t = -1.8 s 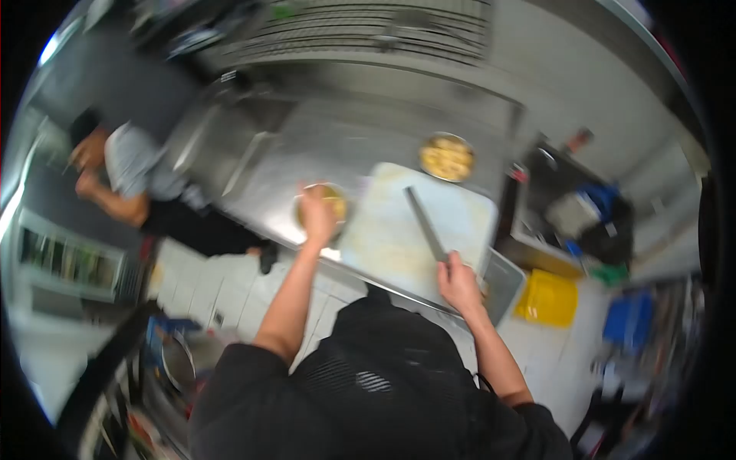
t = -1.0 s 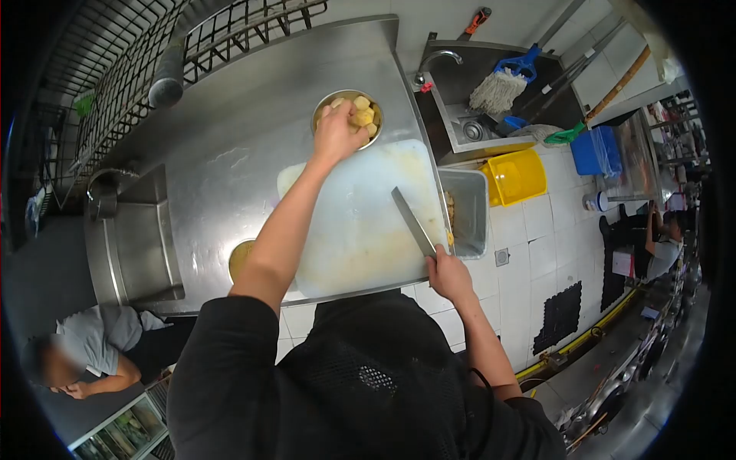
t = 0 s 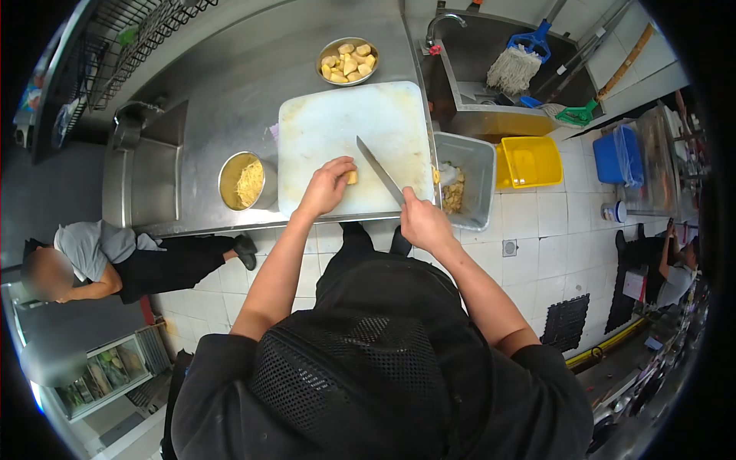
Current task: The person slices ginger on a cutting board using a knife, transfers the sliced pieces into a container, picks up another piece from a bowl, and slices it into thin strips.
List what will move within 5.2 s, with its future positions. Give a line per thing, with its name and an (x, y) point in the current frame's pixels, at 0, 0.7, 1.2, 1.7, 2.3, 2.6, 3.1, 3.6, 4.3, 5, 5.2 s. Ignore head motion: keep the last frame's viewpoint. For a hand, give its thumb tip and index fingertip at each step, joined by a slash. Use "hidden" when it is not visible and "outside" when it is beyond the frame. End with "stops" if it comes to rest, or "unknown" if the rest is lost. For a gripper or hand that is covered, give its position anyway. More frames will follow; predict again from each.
kitchen knife with dark handle: (384, 177) (367, 176) (376, 186) (365, 174) (367, 179) (362, 172) (363, 173) (362, 171) (370, 183) (360, 174) (361, 174)
right hand: (406, 208)/(409, 199) (392, 210)/(394, 201) (401, 218)/(405, 209) (387, 204)/(391, 195) (399, 209)/(396, 202) (389, 201)/(387, 194) (384, 202)/(388, 193) (385, 199)/(388, 191) (396, 214)/(399, 206) (379, 202)/(384, 193) (387, 206)/(389, 196)

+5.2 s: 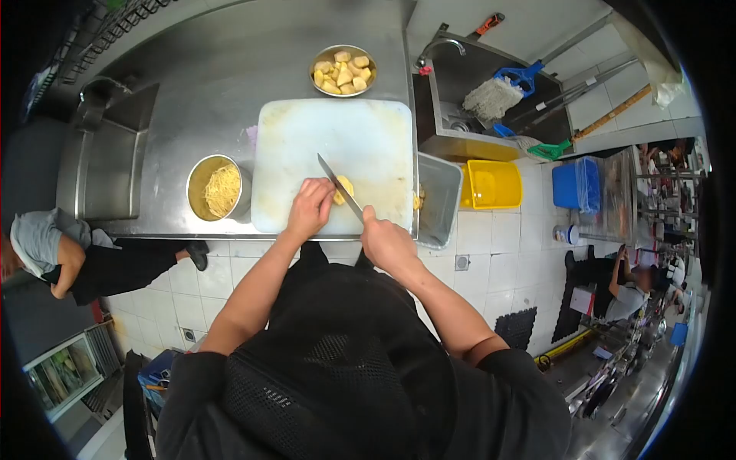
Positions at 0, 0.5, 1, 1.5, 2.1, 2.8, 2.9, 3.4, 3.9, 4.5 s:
right hand: (370, 231)/(372, 220) (366, 220)/(370, 211) (367, 228)/(371, 217) (367, 226)/(368, 214) (363, 225)/(365, 213) (376, 241)/(379, 227) (366, 234)/(372, 223) (361, 230)/(364, 219) (371, 240)/(373, 229) (356, 223)/(359, 212)

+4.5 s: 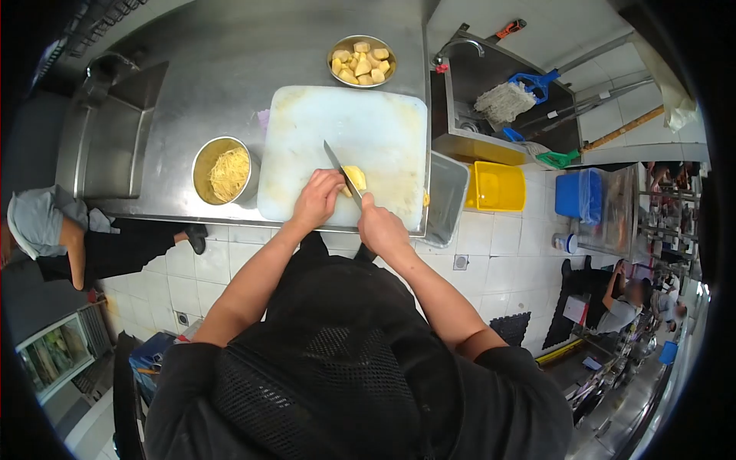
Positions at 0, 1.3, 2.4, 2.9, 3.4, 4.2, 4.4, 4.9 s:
kitchen knife with dark handle: (348, 182) (359, 195) (343, 175) (345, 183) (340, 176) (353, 199) (341, 179) (356, 198)
right hand: (366, 216)/(369, 204) (381, 231)/(384, 219) (363, 205)/(365, 195) (361, 216)/(365, 205) (359, 208)/(361, 197) (376, 234)/(379, 224) (358, 209)/(362, 199) (378, 232)/(383, 223)

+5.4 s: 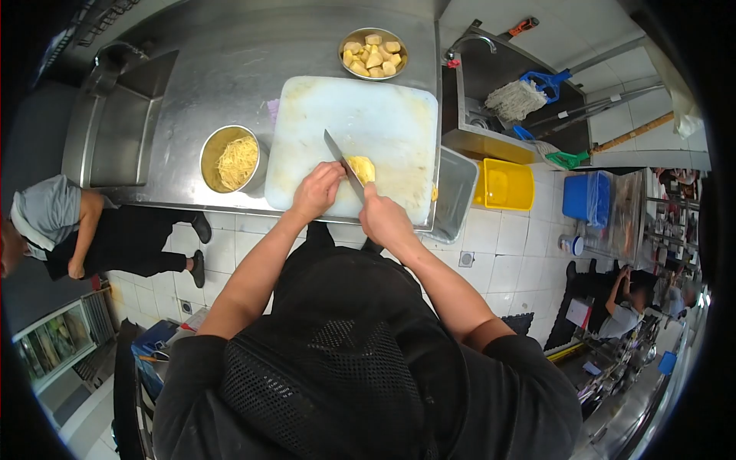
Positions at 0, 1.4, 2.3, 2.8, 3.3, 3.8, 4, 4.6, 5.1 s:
kitchen knife with dark handle: (351, 174) (399, 154) (399, 154) (397, 152) (401, 161) (390, 169) (378, 179) (371, 172) (366, 167)
left hand: (336, 175)/(342, 170) (351, 175)/(347, 154) (348, 180)/(345, 170) (375, 183)/(376, 156) (370, 182)/(369, 156) (351, 169)/(358, 156) (354, 177)/(363, 168) stops
right hand: (367, 208)/(371, 196) (365, 191)/(370, 190) (362, 174)/(369, 179) (407, 188)/(419, 169) (410, 196)/(423, 183) (402, 210)/(409, 204) (394, 216)/(400, 212) (392, 208)/(393, 204) (388, 207)/(389, 199)

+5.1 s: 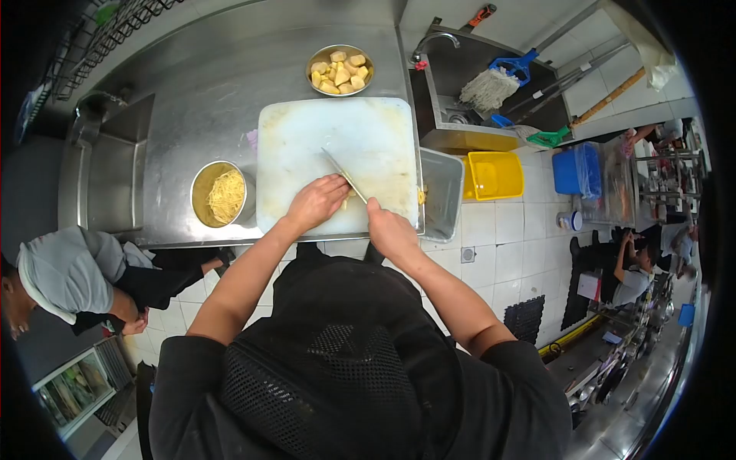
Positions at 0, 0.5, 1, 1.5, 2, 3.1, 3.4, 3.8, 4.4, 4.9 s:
kitchen knife with dark handle: (350, 182) (364, 178) (349, 185) (346, 180) (346, 177) (335, 162) stops
left hand: (340, 196)/(349, 183) (337, 197)/(343, 184) (333, 196)/(344, 185) (334, 196)/(344, 183) (335, 193)/(344, 181) (331, 193)/(338, 188) (333, 195)/(339, 189) (331, 192)/(338, 185) (333, 192)/(339, 186) (324, 191)/(333, 183)
right hand: (376, 217)/(376, 210) (387, 217)/(387, 208) (375, 219)/(376, 215) (373, 213)/(373, 209) (370, 211)/(370, 203) (359, 193)/(359, 186) (360, 196)/(359, 189) (360, 203)/(360, 193) stops

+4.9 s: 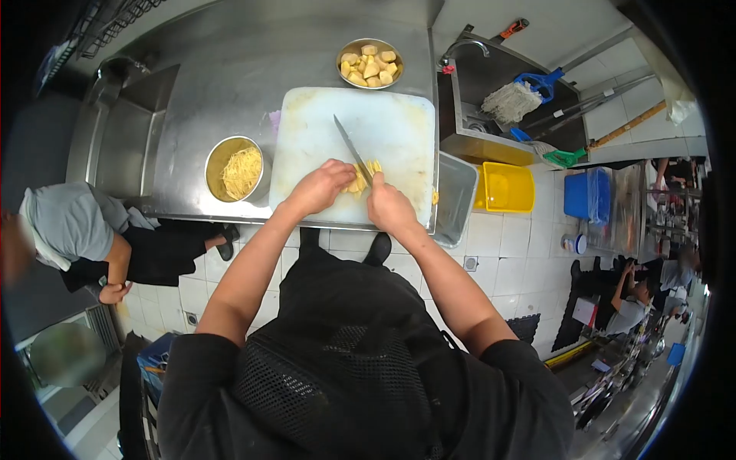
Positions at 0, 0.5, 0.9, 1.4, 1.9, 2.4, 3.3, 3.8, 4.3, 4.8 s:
right hand: (374, 194)/(378, 181) (377, 205)/(378, 197) (378, 198)/(378, 186) (378, 203)/(377, 196) (378, 197)/(377, 191) (372, 185)/(372, 175) (371, 190)/(372, 179) (373, 202)/(374, 192) (373, 193)/(372, 182) (372, 205)/(373, 195)

